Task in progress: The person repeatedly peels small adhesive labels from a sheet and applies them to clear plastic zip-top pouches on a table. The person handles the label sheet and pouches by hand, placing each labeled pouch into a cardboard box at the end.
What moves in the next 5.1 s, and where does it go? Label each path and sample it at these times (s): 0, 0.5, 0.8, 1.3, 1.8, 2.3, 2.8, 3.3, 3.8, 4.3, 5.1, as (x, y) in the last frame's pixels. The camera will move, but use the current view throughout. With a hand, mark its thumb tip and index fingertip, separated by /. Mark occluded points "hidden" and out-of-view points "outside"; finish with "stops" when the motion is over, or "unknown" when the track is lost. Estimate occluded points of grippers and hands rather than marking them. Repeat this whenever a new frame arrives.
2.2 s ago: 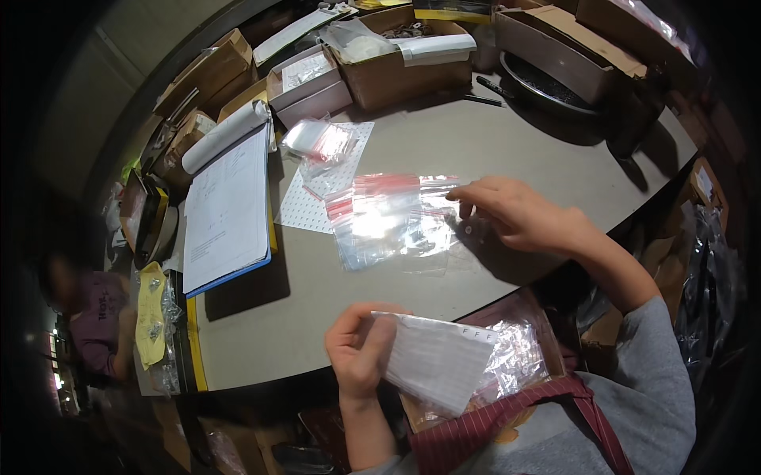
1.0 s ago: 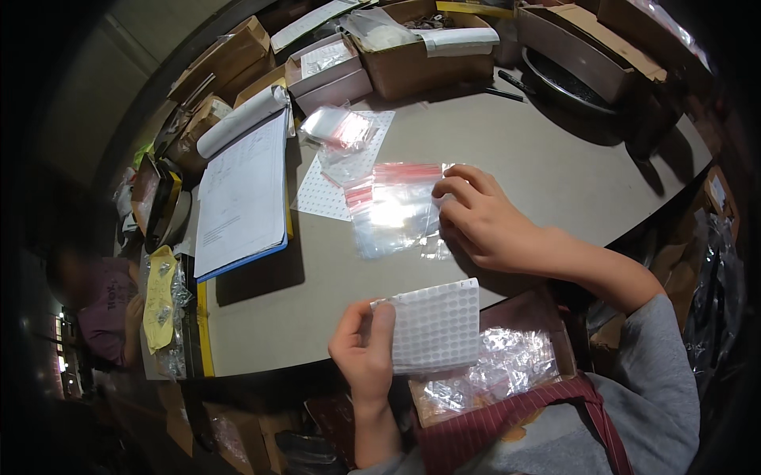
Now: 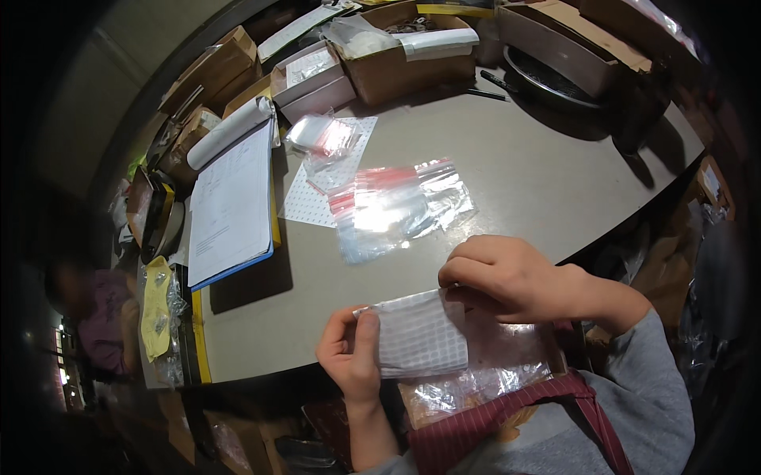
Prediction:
white sheet of round labels: (419, 334) (417, 324) (417, 322) (419, 324) (415, 321) (428, 336) (442, 343) (444, 336) (471, 359) stops
clear zip-top pouch: (446, 195) (440, 193) (450, 190) (453, 186) (462, 188) (461, 231) (465, 231) (463, 234) (484, 259) stops
left hand: (367, 316)/(368, 311) (364, 309)/(366, 308) (365, 308)/(367, 306) (368, 309)/(371, 307) (363, 309)/(365, 308) (380, 316)/(379, 310) (402, 322)/(405, 309) (411, 294)/(420, 287) (456, 324)/(464, 315) (448, 337)/(462, 328) (456, 332)/(460, 327)
right hand: (469, 307)/(452, 281) (456, 199)/(453, 185) (458, 190)/(466, 157) (454, 173)/(463, 159) (471, 169)/(461, 159) (464, 224)/(468, 198) (483, 214)/(468, 196) (482, 245)/(477, 233) (510, 277)/(505, 266) (508, 301)/(500, 285) (511, 299)/(510, 285)

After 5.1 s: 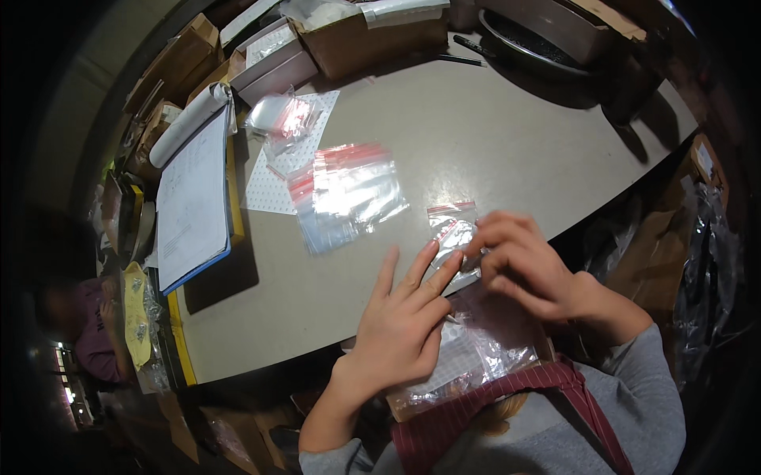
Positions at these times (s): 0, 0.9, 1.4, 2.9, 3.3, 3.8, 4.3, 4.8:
white sheet of round labels: (452, 356) (456, 357) (453, 355) (406, 324) (400, 318) (386, 319) (386, 313) (390, 314)
left hand: (433, 321)/(437, 315) (432, 322)/(446, 306) (432, 321)/(438, 314) (342, 319)/(348, 307) (342, 314)/(340, 299) (332, 302)/(337, 290) stops
right hand: (492, 285)/(490, 269) (488, 282)/(488, 269) (477, 266)/(471, 249) (471, 284)/(469, 274) (459, 279)/(442, 256) (461, 295)/(437, 280) (461, 271)/(432, 250) (464, 270)/(433, 253)

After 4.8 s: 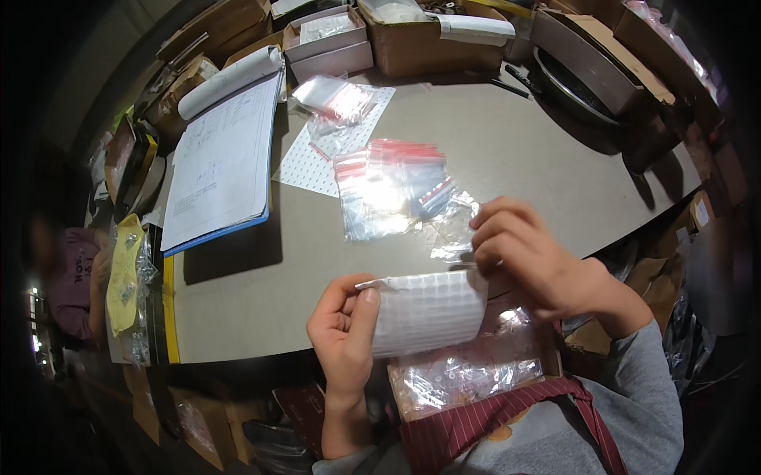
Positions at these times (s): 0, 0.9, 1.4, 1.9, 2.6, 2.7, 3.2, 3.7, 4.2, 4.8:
white sheet of round labels: (428, 311) (431, 321) (427, 317) (452, 326) (451, 322) (448, 322) (434, 318) (458, 311) (461, 296) (462, 298)
clear zip-top pouch: (455, 228) (498, 206) (503, 230) (498, 243) (486, 244) (484, 233) hidden hidden hidden hidden
clear zip-top pouch: hidden hidden hidden hidden hidden hidden hidden (430, 186) (410, 182) (442, 182)
left hand: (373, 291)/(375, 278) (374, 305)/(378, 291) (366, 301)/(370, 289) (404, 315)/(404, 307) (398, 308)/(401, 296) (389, 307)/(395, 294) (381, 290)/(380, 292) (424, 264)/(424, 262) (416, 255)/(420, 258) (415, 259)/(414, 255)
right hand: (504, 277)/(486, 256) (510, 187)/(504, 189) (522, 190)/(511, 184) (510, 298)/(498, 276) (502, 241)/(494, 222) (497, 231)/(492, 210) (495, 250)/(485, 235) (457, 264)/(444, 248) (438, 185)/(442, 178) (447, 170)/(463, 161)

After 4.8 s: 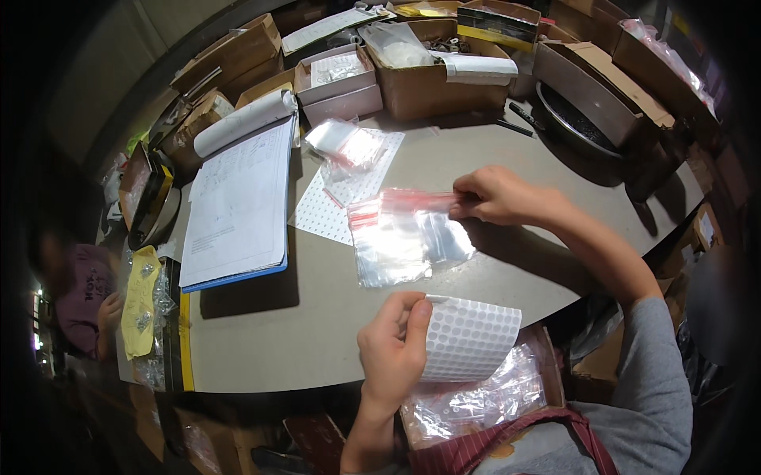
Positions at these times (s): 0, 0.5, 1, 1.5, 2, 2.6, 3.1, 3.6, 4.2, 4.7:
white sheet of round labels: (468, 340) (474, 364) (476, 379) (488, 393) (489, 409) (474, 394) (471, 369) (474, 375) (477, 372) (469, 374)
clear zip-top pouch: (449, 228) (487, 260) (503, 281) (506, 303) (500, 304) hidden hidden hidden hidden hidden
left hand: (424, 304)/(423, 300) (439, 326)/(438, 320) (445, 341)/(448, 334) (482, 361)/(481, 355) (483, 381)/(483, 376) (417, 372)/(423, 361) (456, 379)/(444, 344) (444, 375)/(440, 346) (443, 352)/(439, 358) (436, 342)/(429, 351)
right hand: (454, 215)/(470, 205) (505, 253)/(486, 231) (504, 266)/(527, 264) (524, 297)/(514, 278) (508, 277)/(510, 258) (518, 372)/(487, 351) (479, 367)/(472, 320) (484, 367)/(472, 340) (479, 350)/(478, 332) (463, 343)/(462, 330)

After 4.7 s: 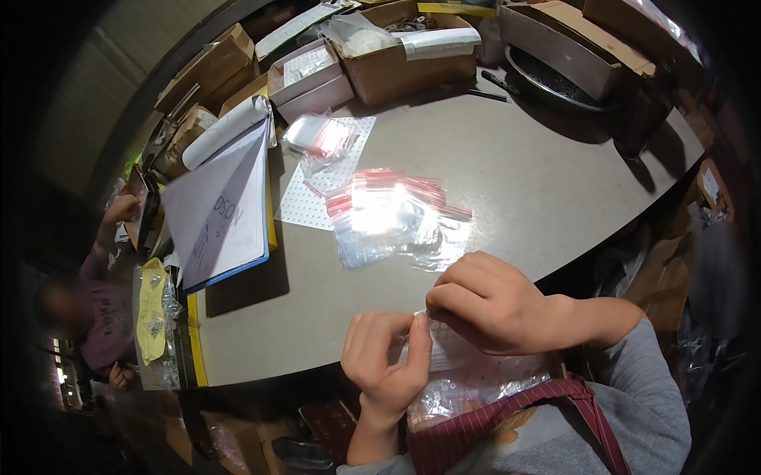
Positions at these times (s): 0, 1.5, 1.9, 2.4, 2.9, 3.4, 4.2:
white sheet of round labels: (452, 347) (449, 342) (457, 346) (458, 350) (459, 378) (464, 345) (463, 342)
clear zip-top pouch: (445, 239) (454, 239) (449, 254) (460, 255) hidden hidden hidden
clear zip-top pouch: hidden hidden hidden hidden (420, 218) (420, 218) (469, 238)
left hand: (416, 316)/(410, 326) (401, 314)/(397, 317) (414, 317)/(410, 315) (428, 316)/(421, 310) (406, 352)/(414, 344) (423, 305)/(427, 305) (414, 301)/(416, 304)
right hand: (445, 316)/(439, 302) (487, 213)/(506, 211) (483, 262)/(472, 244) (493, 231)/(475, 205) (539, 329)/(500, 324) (451, 304)/(443, 289) (508, 244)/(497, 228)

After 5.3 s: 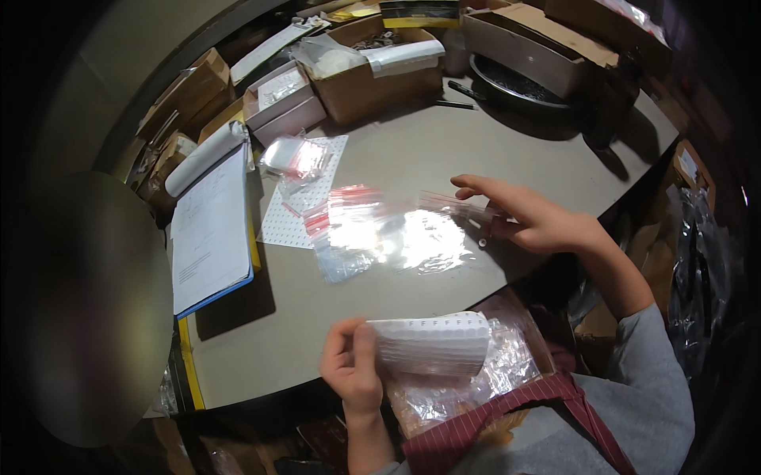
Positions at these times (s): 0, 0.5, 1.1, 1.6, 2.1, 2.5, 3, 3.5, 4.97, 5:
white sheet of round labels: (428, 344) (428, 347) (434, 337) (437, 331) (467, 341) (466, 339) (466, 340) (455, 353) stops
clear zip-top pouch: (458, 230) (438, 233) (438, 233) (438, 233) (437, 232) (447, 216) (466, 210) hidden hidden hidden
clear zip-top pouch: hidden hidden hidden hidden hidden (422, 229) (434, 231) (440, 236) (449, 253) (449, 253)
left hand: (363, 329)/(369, 326) (378, 334)/(379, 331) (405, 311)/(401, 308) (400, 305)/(396, 305) (444, 296)/(438, 293) (441, 294)/(436, 290) (441, 298)/(434, 289) (435, 317)/(431, 309) (430, 316)/(422, 314) (430, 317)/(422, 315)
right hand: (498, 228)/(458, 180) (461, 334)/(444, 314) (451, 312)/(439, 299) (453, 287)/(436, 268) (485, 269)/(435, 226) (449, 231)/(451, 220) (462, 211)/(474, 185) (491, 287)/(484, 271) (486, 252)/(467, 232) (486, 258)/(467, 238)

